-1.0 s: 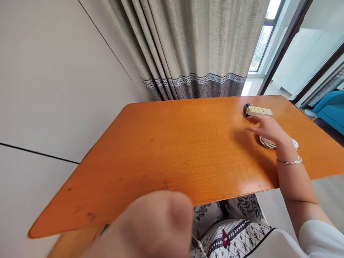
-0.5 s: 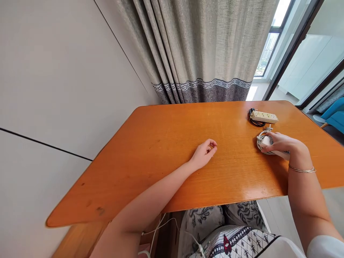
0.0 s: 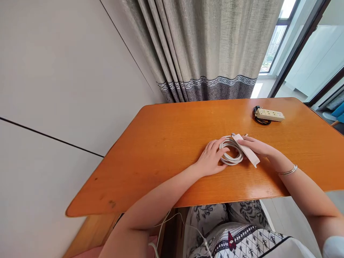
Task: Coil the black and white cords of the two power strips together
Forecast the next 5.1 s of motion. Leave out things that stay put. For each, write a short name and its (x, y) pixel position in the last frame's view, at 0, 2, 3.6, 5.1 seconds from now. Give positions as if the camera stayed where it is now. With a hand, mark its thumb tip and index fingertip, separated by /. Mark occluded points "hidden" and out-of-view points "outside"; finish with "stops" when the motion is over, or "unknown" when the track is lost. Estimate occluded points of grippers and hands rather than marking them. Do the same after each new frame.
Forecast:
white power strip with white cord: (245, 149) (270, 139) (285, 138) (295, 128)
left hand: (225, 163)/(229, 150) (125, 125)/(124, 123) (128, 130)/(125, 123) (191, 129)/(193, 129)
right hand: (235, 140)/(237, 145) (264, 136)/(264, 132) (285, 138)/(286, 134) unknown

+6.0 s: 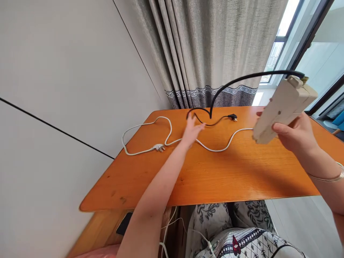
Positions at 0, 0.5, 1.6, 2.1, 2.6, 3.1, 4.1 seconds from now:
white power strip with white cord: (215, 150) (215, 150) (215, 150) (215, 150) (296, 129) (282, 138) (267, 147)
cream power strip with black cord: (282, 109) (301, 145) (309, 147) (311, 147) (311, 148) (279, 155) (274, 156)
left hand: (205, 125)/(194, 110) (170, 117)/(163, 108) (165, 122)/(169, 125) (205, 148)/(210, 136) (207, 140)/(208, 141) (207, 120)/(205, 118) unknown
right hand: (269, 127)/(270, 109) (300, 153)/(299, 141) (292, 151)/(286, 139) (224, 155)/(217, 139) (216, 144)/(216, 144) (220, 34)/(222, 67) (238, 16)/(240, 46)

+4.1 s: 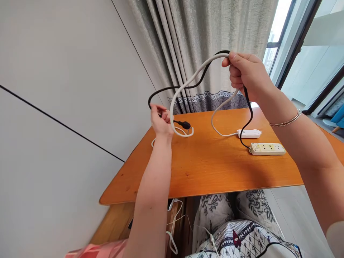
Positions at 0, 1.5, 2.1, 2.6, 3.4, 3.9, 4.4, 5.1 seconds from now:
white power strip with white cord: (249, 133) (240, 137) (221, 136) (222, 136) (223, 138) (216, 140) (217, 137) (218, 121)
cream power strip with black cord: (267, 149) (258, 150) (223, 148) (222, 150) (232, 159) (217, 151) (215, 145) (214, 137)
right hand: (224, 45)/(227, 64) outside (276, 31)/(280, 35) (269, 43)/(274, 46) (263, 0)/(266, 19) (263, 99)/(269, 95) (250, 141)/(250, 142) (240, 143)/(232, 136)

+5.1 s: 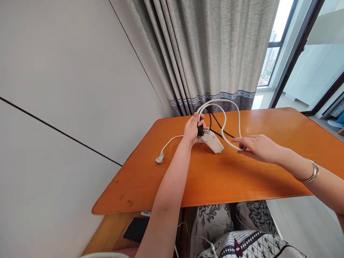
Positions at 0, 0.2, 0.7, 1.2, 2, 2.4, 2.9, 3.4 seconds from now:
white power strip with white cord: (215, 128) (218, 137) (225, 141) (226, 144) (227, 142) (223, 143) (225, 145) (222, 140)
cream power strip with black cord: (212, 142) (219, 141) (224, 144) (227, 144) (228, 145) (228, 145) (233, 150) (229, 146)
left hand: (198, 107)/(203, 118) (205, 110)/(212, 122) (214, 130)/(223, 125) (230, 136)/(223, 132) (221, 141)/(221, 141) (216, 141)/(216, 141) (219, 141)/(217, 141) (218, 135)/(215, 133)
right hand: (239, 150)/(231, 142) (219, 157)/(211, 140) (217, 96)/(226, 93) (223, 104)/(225, 99) (227, 116)/(228, 116) (226, 121)/(225, 123) (230, 114)/(228, 122) (231, 119)/(226, 122)

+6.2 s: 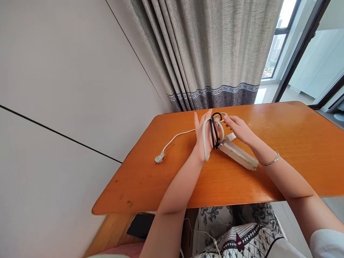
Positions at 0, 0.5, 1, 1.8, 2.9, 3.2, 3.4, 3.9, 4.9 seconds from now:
white power strip with white cord: (230, 138) (228, 138) (214, 142) (226, 139) (223, 141) (231, 135) (230, 136) (223, 143) (221, 144)
cream power strip with black cord: (239, 155) (239, 154) (236, 158) (245, 155) (239, 154) (240, 148) (239, 148) (236, 148) (234, 150)
right hand: (220, 117)/(222, 125) (223, 113)/(221, 120) (212, 133)/(216, 120) (233, 118)/(219, 110) (224, 121)/(227, 123) (240, 105)/(243, 110) (240, 105)/(243, 111) (239, 109)/(242, 116) (238, 109)/(241, 115)

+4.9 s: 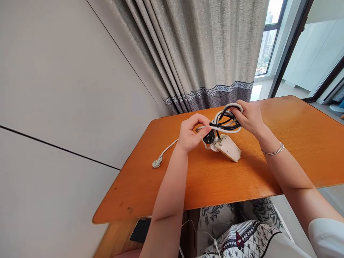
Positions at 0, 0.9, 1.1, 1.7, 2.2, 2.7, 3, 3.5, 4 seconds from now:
white power strip with white cord: (216, 144) (221, 149) (221, 152) (219, 146) (224, 135) (221, 142) (219, 145) (223, 143) (224, 135)
cream power strip with black cord: (228, 148) (229, 157) (228, 159) (232, 150) (238, 143) (227, 153) (226, 154) (236, 147) (238, 142)
left hand: (211, 127)/(206, 129) (212, 152)/(224, 115) (219, 145)/(229, 122) (212, 119)/(217, 118) (194, 138)/(195, 137) (189, 116)/(189, 112) (217, 121)/(217, 116) (229, 147)/(225, 113) (241, 143)/(217, 123)
right hand: (231, 107)/(234, 114) (224, 115)/(231, 121) (225, 113)/(233, 120) (242, 102)/(246, 107) (256, 94)/(261, 98) (228, 112)/(229, 109) (224, 120)/(219, 119) (242, 98)/(245, 103) (248, 96)/(250, 100)

